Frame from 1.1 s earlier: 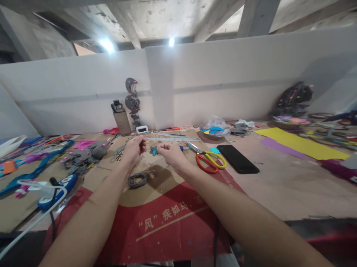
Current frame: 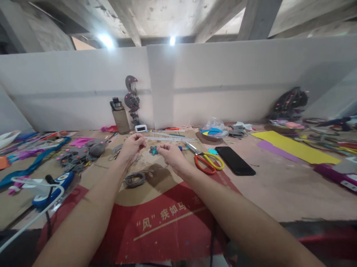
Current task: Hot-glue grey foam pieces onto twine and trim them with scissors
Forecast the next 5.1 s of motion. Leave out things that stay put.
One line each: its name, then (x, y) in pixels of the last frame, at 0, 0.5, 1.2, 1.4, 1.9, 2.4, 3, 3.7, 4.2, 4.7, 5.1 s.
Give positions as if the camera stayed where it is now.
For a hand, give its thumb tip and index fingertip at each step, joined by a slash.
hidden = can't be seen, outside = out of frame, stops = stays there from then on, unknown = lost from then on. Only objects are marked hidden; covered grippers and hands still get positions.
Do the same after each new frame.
small teal foam star on twine: (153, 151) (153, 151) (154, 149) (155, 150) (154, 150) (153, 151) (159, 148) (160, 148) (154, 143) (160, 146) (161, 146)
left hand: (148, 138)/(143, 139) (149, 139)/(146, 138) (151, 140)/(146, 140) (151, 140)/(148, 140) (151, 142)/(146, 141) (151, 140)/(147, 139) (158, 148)/(159, 147) (160, 149)/(160, 149) (154, 143)/(153, 143) (160, 146)/(159, 144) (159, 146)/(161, 145)
right hand: (156, 148)/(157, 151) (155, 148)/(158, 152) (157, 147)/(159, 151) (157, 147)/(159, 151) (156, 147)/(159, 151) (156, 148)/(158, 151) (161, 146)/(161, 148) (162, 146)/(162, 147) (158, 145)/(158, 143) (162, 144)/(162, 145) (165, 143)/(166, 146)

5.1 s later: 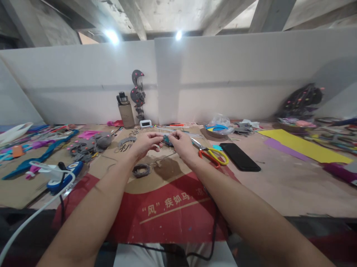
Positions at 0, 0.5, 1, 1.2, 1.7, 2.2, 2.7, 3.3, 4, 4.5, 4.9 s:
small teal foam star on twine: (166, 139) (166, 140) (165, 140) (164, 140) (151, 134) (150, 132) (149, 131) (150, 130) (151, 132) (148, 129) (158, 131)
blue hot glue gun: (170, 144) (170, 144) (170, 144) (170, 144) (170, 144) (176, 144) (175, 122) (166, 130) (167, 130) (177, 128) (172, 142)
left hand: (164, 138)/(166, 138) (165, 141)/(163, 142) (162, 138)/(164, 139) (163, 141)/(162, 141) (151, 133)/(148, 133) (149, 131)/(148, 131) (148, 128)/(147, 130) (149, 129)/(148, 129) (151, 130)/(149, 131) (148, 130)/(145, 130) (159, 133)/(155, 133)
right hand: (170, 136)/(170, 139) (169, 137)/(170, 140) (168, 136)/(170, 140) (167, 137)/(167, 140) (174, 135)/(171, 137) (178, 152)/(179, 147) (173, 134)/(172, 128) (165, 140)/(164, 133) (166, 140)/(165, 132) (174, 138)/(173, 136) (174, 135)/(177, 134)

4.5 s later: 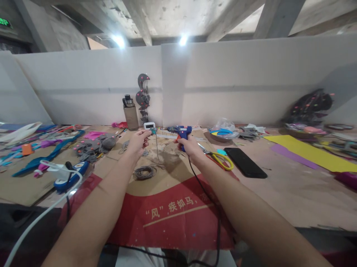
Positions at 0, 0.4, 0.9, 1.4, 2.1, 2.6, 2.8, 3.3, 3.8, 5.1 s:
small teal foam star on twine: (153, 131) (163, 133) (172, 138) (170, 144) (164, 140) (167, 140) (166, 137) (155, 131) (154, 132) (151, 131)
blue hot glue gun: (182, 131) (177, 146) (177, 146) hidden hidden hidden hidden (180, 147) (182, 128) (173, 130)
left hand: (153, 132)/(150, 132) (164, 136)/(160, 136) (171, 140)/(170, 142) (169, 141)/(167, 145) (166, 140)/(162, 138) (169, 142)/(167, 140) (168, 140)/(165, 138) (158, 133)/(154, 133) (155, 134)/(151, 133) (155, 133)/(150, 133)
right hand: (178, 141)/(177, 139) (178, 138)/(181, 138) (175, 135)/(174, 138) (171, 140)/(169, 139) (172, 144)/(170, 145) (173, 140)/(174, 141) (172, 140)/(172, 143) (180, 146)/(184, 148) (180, 141)/(179, 134) (171, 141)/(171, 132)

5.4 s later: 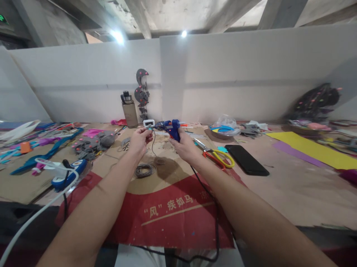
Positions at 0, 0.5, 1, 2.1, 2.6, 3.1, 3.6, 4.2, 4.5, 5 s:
small teal foam star on twine: (150, 128) (150, 128) (155, 130) (168, 137) stops
blue hot glue gun: (172, 127) (171, 127) (176, 143) (173, 145) stops
left hand: (153, 130)/(149, 130) (153, 130)/(148, 130) (157, 133)/(152, 131) (171, 140)/(169, 136) (174, 141)/(174, 139) (175, 142)/(175, 142) (172, 141)/(171, 141) (171, 139)/(169, 141) (173, 141)/(175, 140) (169, 138)/(168, 139)
right hand: (170, 138)/(170, 129) (170, 138)/(170, 129) (177, 144)/(181, 143) (174, 133)/(174, 141) (173, 134)/(173, 144) (173, 133)/(173, 144) (173, 131)/(173, 144) (171, 137)/(170, 138) (174, 136)/(173, 138) (171, 135)/(169, 139)

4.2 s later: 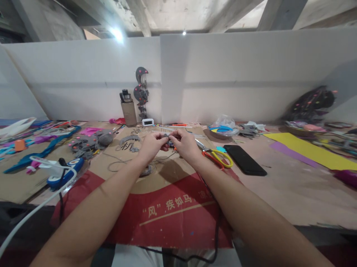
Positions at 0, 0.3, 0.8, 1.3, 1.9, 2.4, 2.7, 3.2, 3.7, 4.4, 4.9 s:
small teal foam star on twine: (168, 137) (169, 137) (169, 137) (168, 138) (167, 137) (164, 136) (155, 130) (151, 130) (153, 131) (148, 128) (150, 127)
blue hot glue gun: (173, 144) (173, 144) (173, 144) (173, 144) (173, 144) (173, 144) (173, 144) (174, 143) (178, 121) (169, 127) (169, 127)
left hand: (171, 138)/(169, 140) (173, 141)/(174, 139) (168, 137)/(168, 139) (169, 137)/(168, 136) (169, 134)/(168, 136) (165, 132)/(164, 134) (155, 126)/(154, 129) (151, 127)/(151, 128) (153, 128)/(152, 129) (147, 126)/(147, 128) (150, 126)/(149, 127)
right hand: (171, 137)/(169, 137) (174, 136)/(173, 137) (171, 134)/(169, 138) (171, 135)/(169, 137) (172, 136)/(170, 135) (168, 138)/(168, 144) (165, 143)/(165, 149) (179, 150)/(182, 148) (175, 135)/(176, 128) (169, 137)/(169, 129) (169, 137)/(169, 129)

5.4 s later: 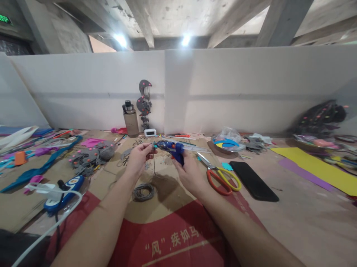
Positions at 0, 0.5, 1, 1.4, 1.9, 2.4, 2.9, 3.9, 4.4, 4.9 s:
small teal foam star on twine: (155, 146) (155, 145) (155, 145) (155, 145) (154, 146) (156, 146) (154, 145) (168, 152) stops
left hand: (155, 145)/(153, 146) (155, 145)/(153, 146) (155, 145)/(153, 146) (155, 145)/(154, 146) (154, 145)/(152, 146) (155, 145)/(154, 146) (153, 144)/(152, 144) (169, 151)/(167, 150) (168, 152)/(165, 153) (168, 153)/(164, 153)
right hand: (174, 158)/(174, 150) (175, 159)/(174, 150) (175, 159)/(174, 151) (175, 159)/(174, 151) (175, 158)/(175, 149) (176, 159)/(174, 150) (181, 160)/(182, 159) (173, 150)/(172, 151) (171, 153)/(171, 156) (171, 154)/(171, 157)

